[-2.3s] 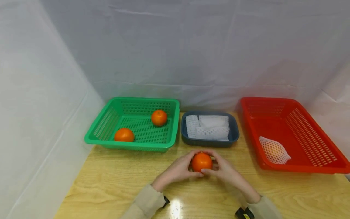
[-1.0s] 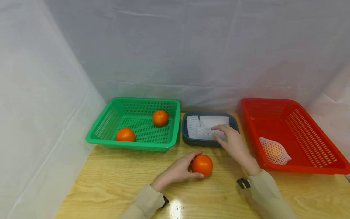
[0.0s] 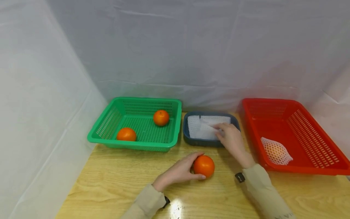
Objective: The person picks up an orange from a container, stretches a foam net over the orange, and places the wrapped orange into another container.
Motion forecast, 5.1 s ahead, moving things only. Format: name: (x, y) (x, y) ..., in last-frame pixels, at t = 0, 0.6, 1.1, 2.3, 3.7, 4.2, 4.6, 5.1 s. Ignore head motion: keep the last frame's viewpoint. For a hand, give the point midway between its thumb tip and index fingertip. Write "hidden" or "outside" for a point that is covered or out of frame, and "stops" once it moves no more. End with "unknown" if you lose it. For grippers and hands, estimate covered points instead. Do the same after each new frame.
white foam net: (212, 128) (213, 126) (212, 128) (201, 143) (198, 146) (204, 148) (206, 153) (204, 160)
left hand: (199, 162) (200, 162) (195, 148) (191, 137) (192, 139) (196, 139) (196, 143) (193, 149)
right hand: (208, 129) (213, 124) (211, 127) (202, 136) (201, 139) (204, 141) (210, 146) (209, 153)

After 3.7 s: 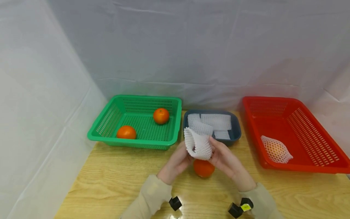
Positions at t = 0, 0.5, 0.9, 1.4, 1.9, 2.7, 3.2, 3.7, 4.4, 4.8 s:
orange: (204, 167) (204, 167) (204, 167) (204, 167) (204, 166) (204, 166) (202, 162) (203, 160) (203, 158) (202, 157)
white foam net: (198, 144) (204, 147) (206, 152) (204, 158) (204, 162) (203, 164) (202, 161) (203, 161) (203, 159) (203, 158)
left hand: (192, 137) (196, 138) (196, 141) (193, 147) (193, 151) (191, 152) (191, 147) (193, 146) (194, 144) (192, 143)
right hand: (201, 138) (204, 140) (209, 144) (209, 151) (207, 153) (205, 156) (205, 152) (204, 149) (205, 146) (207, 147)

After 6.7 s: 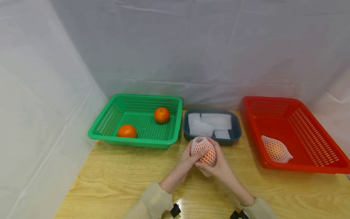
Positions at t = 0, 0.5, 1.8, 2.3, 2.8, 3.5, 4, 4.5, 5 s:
orange: (204, 153) (203, 154) (203, 155) (213, 147) (256, 133) (310, 137) (311, 143) (301, 149) (299, 150)
white foam net: (203, 155) (202, 154) (203, 153) (212, 145) (255, 132) (308, 136) (309, 141) (300, 148) (299, 148)
left hand: (199, 141) (196, 140) (195, 140) (197, 140) (193, 139) (153, 117) (131, 117) (131, 125) (133, 128)
right hand: (197, 148) (195, 149) (194, 149) (206, 141) (246, 127) (300, 132) (302, 140) (292, 148) (290, 147)

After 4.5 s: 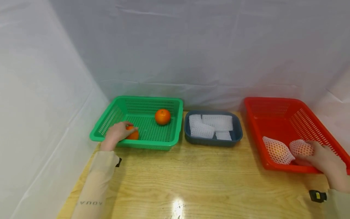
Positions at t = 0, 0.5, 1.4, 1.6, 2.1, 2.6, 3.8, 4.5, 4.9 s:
white foam net: (301, 148) (300, 149) (307, 154) stops
orange: (131, 133) (132, 133) (143, 120) (152, 119) (178, 129) (198, 145) (207, 154) (205, 163) (205, 163)
left hand: (132, 126) (134, 130) (143, 114) (152, 115) (178, 126) (197, 141) (201, 149) (201, 158) (200, 157)
right hand: (295, 149) (292, 148) (292, 139) (281, 133) (240, 132) (201, 144) (202, 152) (201, 161) (201, 161)

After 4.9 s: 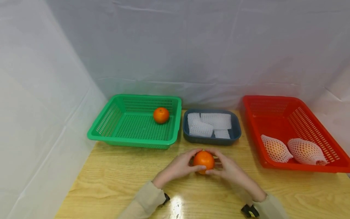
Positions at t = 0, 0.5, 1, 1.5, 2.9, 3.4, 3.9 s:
white foam net: (221, 133) (221, 133) (221, 133) (221, 133) (217, 131) (217, 124) (219, 124)
right hand: (200, 159) (200, 160) (201, 155) (211, 129) (212, 134) (216, 126) (221, 120)

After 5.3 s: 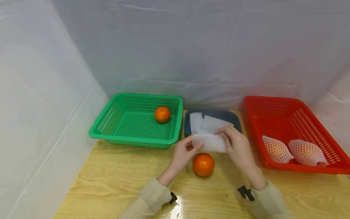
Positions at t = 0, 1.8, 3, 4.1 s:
white foam net: (209, 143) (207, 147) (204, 145) (205, 154)
right hand: (213, 133) (201, 141) (203, 136) (210, 144)

